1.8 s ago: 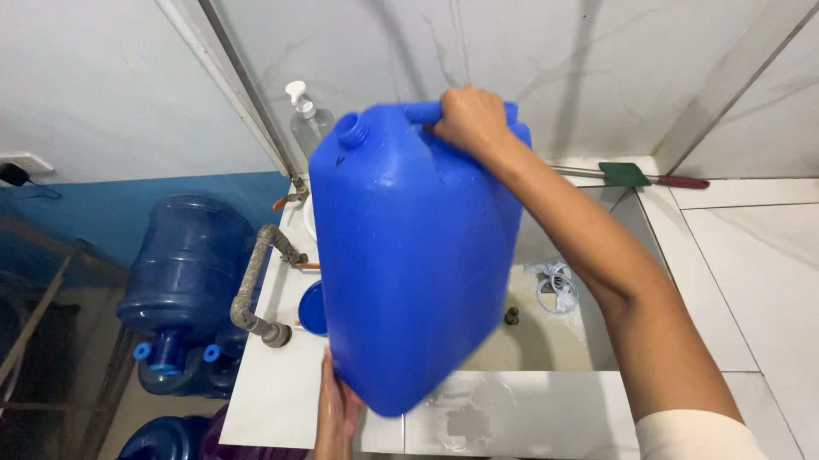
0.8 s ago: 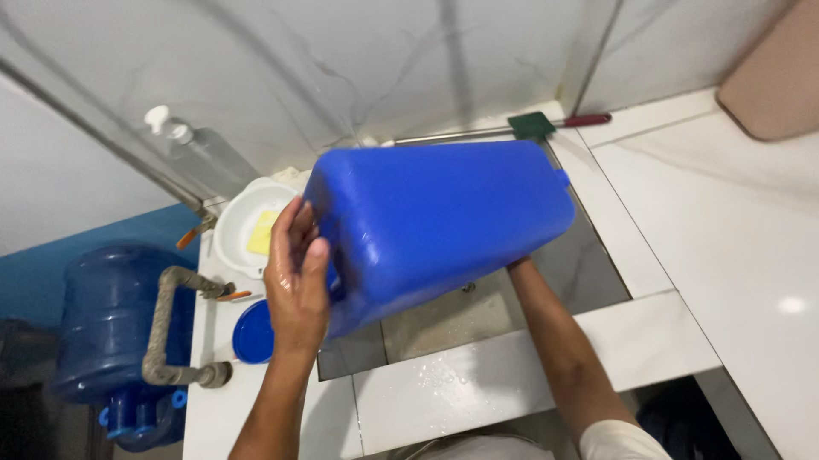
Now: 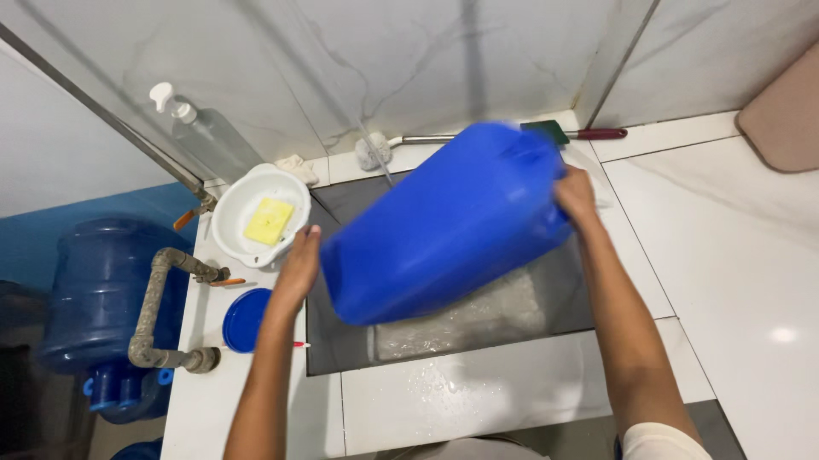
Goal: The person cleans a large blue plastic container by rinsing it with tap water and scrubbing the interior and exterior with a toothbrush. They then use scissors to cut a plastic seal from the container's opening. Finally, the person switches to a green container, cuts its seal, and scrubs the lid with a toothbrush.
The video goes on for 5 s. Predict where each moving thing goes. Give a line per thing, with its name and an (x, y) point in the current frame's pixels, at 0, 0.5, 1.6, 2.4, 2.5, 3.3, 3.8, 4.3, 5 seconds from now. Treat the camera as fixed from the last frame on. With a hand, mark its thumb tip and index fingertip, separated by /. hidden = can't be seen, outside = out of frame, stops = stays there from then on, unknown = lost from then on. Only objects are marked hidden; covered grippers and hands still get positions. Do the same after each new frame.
large blue plastic container: (445, 224) (423, 265) (415, 259) (413, 267) (416, 267) (347, 195) (292, 231) (323, 257) (274, 245)
left hand: (315, 226)/(309, 224) (409, 263)/(394, 248) (398, 248)/(403, 232) (391, 260)/(380, 255) (392, 259)/(376, 256) (328, 301)/(349, 293) (226, 367)/(257, 347) (244, 381)/(271, 358) (193, 393)/(220, 372)
right hand: (534, 185)/(558, 164) (412, 213)/(405, 201) (385, 169)/(385, 176) (385, 172)/(385, 179) (385, 175)/(388, 183) (292, 120)/(291, 65) (279, 71)/(299, 50) (290, 107)/(318, 93) (284, 88)/(306, 76)

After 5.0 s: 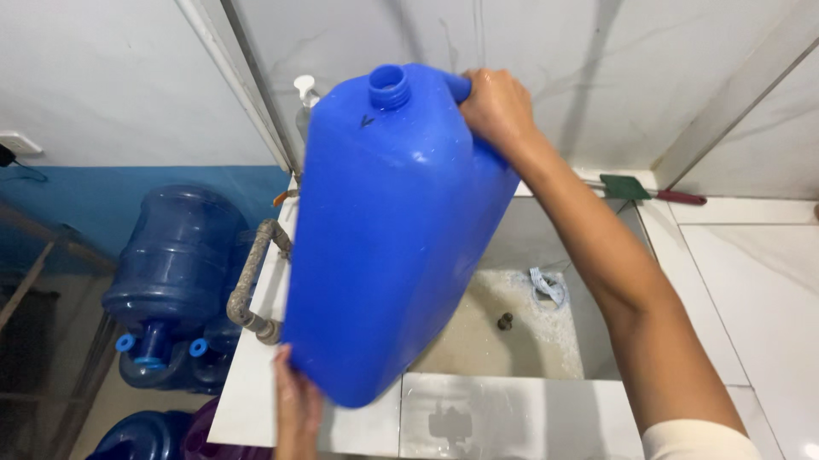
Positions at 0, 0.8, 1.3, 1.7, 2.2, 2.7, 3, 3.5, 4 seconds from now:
large blue plastic container: (390, 230) (378, 225) (477, 239) (525, 235) (569, 229) (496, 276) (483, 269) (477, 255) (471, 264)
left hand: (280, 348)/(299, 336) (262, 367)/(288, 357) (332, 302)/(315, 267) (572, 224)/(562, 162) (471, 181)/(453, 163) (489, 269)/(474, 253) (465, 251)/(446, 244) (480, 226)/(470, 206) (469, 258)/(456, 251)
right hand: (449, 100)/(464, 93) (438, 96)/(458, 92) (541, 194)/(539, 188) (531, 252)/(538, 238) (620, 255)/(637, 240) (494, 259)/(484, 222) (475, 182)/(477, 191) (473, 178)/(469, 185) (407, 247)/(409, 248)

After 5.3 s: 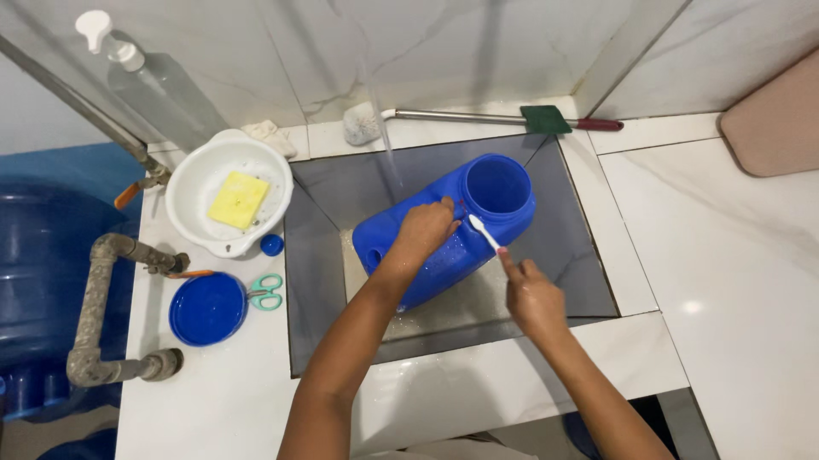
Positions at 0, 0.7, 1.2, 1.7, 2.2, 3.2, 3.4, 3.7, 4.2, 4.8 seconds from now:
large blue plastic container: (444, 233) (442, 234) (439, 250) (436, 259) (405, 263) (423, 263) (404, 278) (359, 287) (299, 314) (332, 296)
red and white toothbrush: (495, 248) (505, 254) (537, 235) (391, 251) (231, 380) stops
green scouring pad: (545, 120) (545, 120) (545, 120) (545, 120) (545, 120) (545, 120) (545, 125) (545, 103) hidden hidden
left hand: (459, 225)/(446, 210) (452, 223)/(438, 214) (438, 249)/(435, 238) (428, 262)/(424, 256) (402, 257)/(393, 250) (423, 265)/(409, 248) (389, 286)/(376, 266) (237, 371)/(213, 333) (185, 403)/(178, 381) (248, 358)/(224, 331)
right hand: (517, 280)/(502, 248) (511, 288)/(509, 254) (537, 248)/(529, 230) (425, 272)/(402, 249) (350, 182)/(340, 180) (462, 138)/(460, 117) (530, 146)/(525, 115) (553, 101)/(554, 96) (415, 189)/(401, 192) (428, 219)/(405, 231)

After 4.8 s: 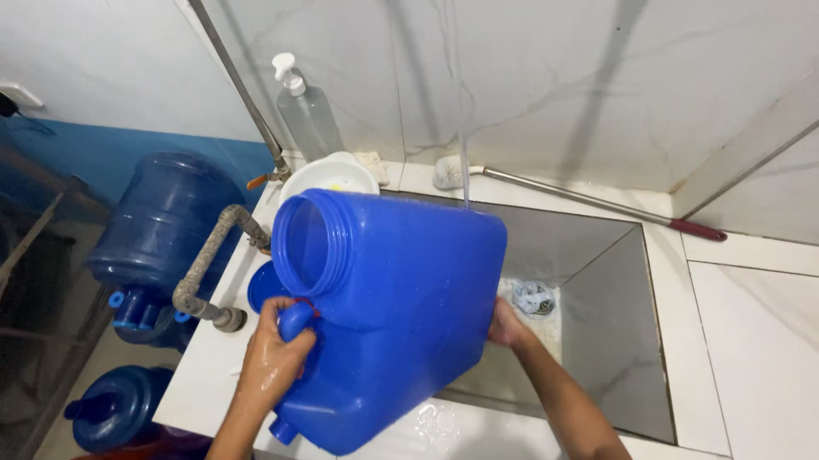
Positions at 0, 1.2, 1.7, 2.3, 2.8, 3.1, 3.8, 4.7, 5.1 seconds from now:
large blue plastic container: (384, 313) (387, 308) (380, 312) (380, 307) (387, 292) (387, 309) (437, 312) (480, 283) (486, 280)
green scouring pad: hidden hidden hidden hidden (472, 339) (512, 305) (625, 207) (580, 200) (580, 200)
left hand: (308, 332)/(297, 306) (297, 320)/(307, 274) (292, 327)/(304, 281) (296, 317)/(299, 269) (311, 305)/(315, 259) (304, 314)/(313, 267) (411, 312)/(423, 265) (474, 239)/(472, 230) (486, 251)/(484, 237)
right hand: (488, 275)/(464, 281) (457, 274)/(432, 283) (480, 251)/(453, 257) (491, 253)/(464, 256) (491, 278)/(458, 284) (513, 237)/(477, 244) (571, 190)/(585, 169) (474, 197)/(469, 206) (475, 196)/(470, 203)

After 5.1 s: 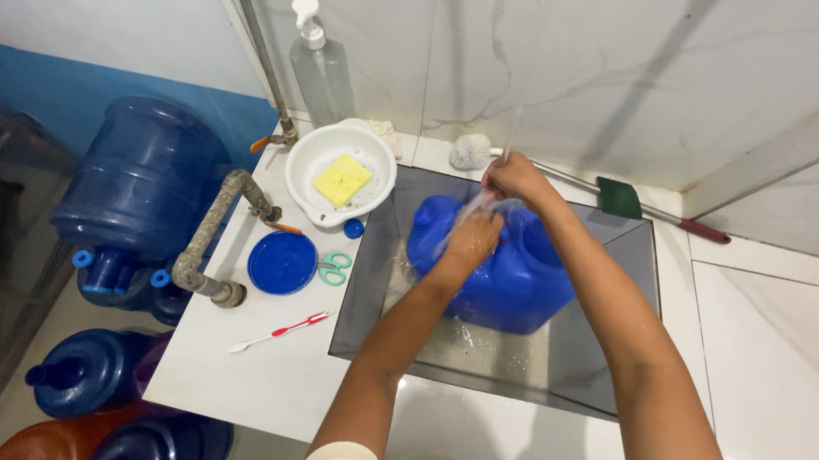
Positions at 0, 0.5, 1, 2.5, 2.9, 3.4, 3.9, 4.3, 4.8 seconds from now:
large blue plastic container: (493, 266) (482, 279) (464, 202) (531, 292) (573, 245) (580, 260) (574, 259) (588, 252) (586, 251)
orange valve lever: (284, 227) (284, 227) (284, 227) (284, 227) (272, 222) (255, 205) (254, 211) (254, 211) (254, 219)
left hand: (494, 236)/(494, 221) (471, 251)/(474, 251) (378, 285)/(396, 288) (440, 221)/(455, 186) (274, 200)/(275, 193) (240, 188)/(242, 181) (255, 197)/(244, 186) (263, 201)/(245, 188) (268, 221)/(250, 199)
right hand: (492, 177)/(486, 185) (481, 250)/(477, 214) (463, 113)/(474, 50) (500, 266)/(508, 243) (492, 279)/(500, 258) (496, 285)/(504, 263) (494, 288)/(501, 267) stops

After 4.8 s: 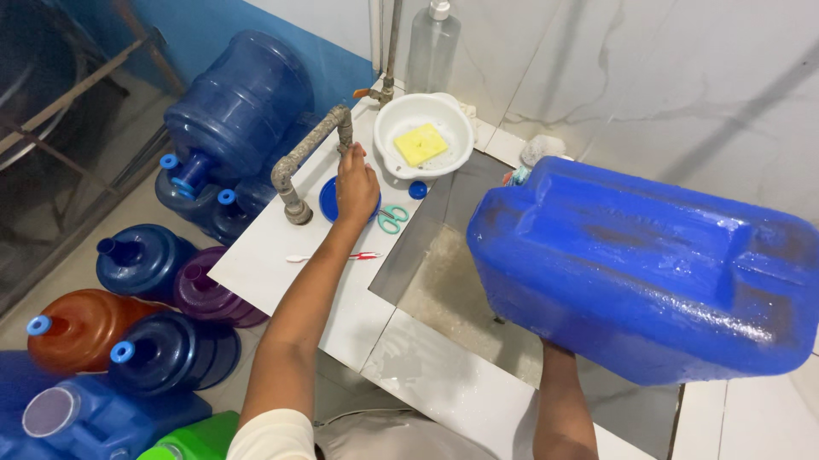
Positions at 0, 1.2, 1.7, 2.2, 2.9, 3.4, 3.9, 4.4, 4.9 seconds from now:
large blue plastic container: (642, 268) (687, 310) (576, 304) (562, 273) (546, 319) (527, 319) (527, 321) (469, 246) (432, 233)
scissors with mint-green handles: (389, 218) (389, 218) (389, 218) (389, 218) (401, 220) (535, 207) (528, 239) (631, 293) (635, 309)
orange valve lever: (358, 162) (372, 171) (372, 171) (372, 171) (372, 171) (372, 171) (372, 171) hidden hidden
left hand: (367, 168)/(359, 145) (430, 182)/(431, 163) (567, 287)/(578, 264) (562, 243)/(568, 232) (529, 325)/(529, 315) (507, 325)/(515, 307) (503, 322)/(505, 309) (383, 185)/(387, 163) (352, 153)/(347, 148)
right hand: (542, 276)/(552, 263) (722, 372)/(750, 371) (594, 296)/(610, 275) (556, 192)/(553, 193) (406, 229)/(410, 225) (542, 199)/(538, 213) (530, 236)/(534, 245) (630, 307)/(639, 291) (640, 331)/(644, 307)

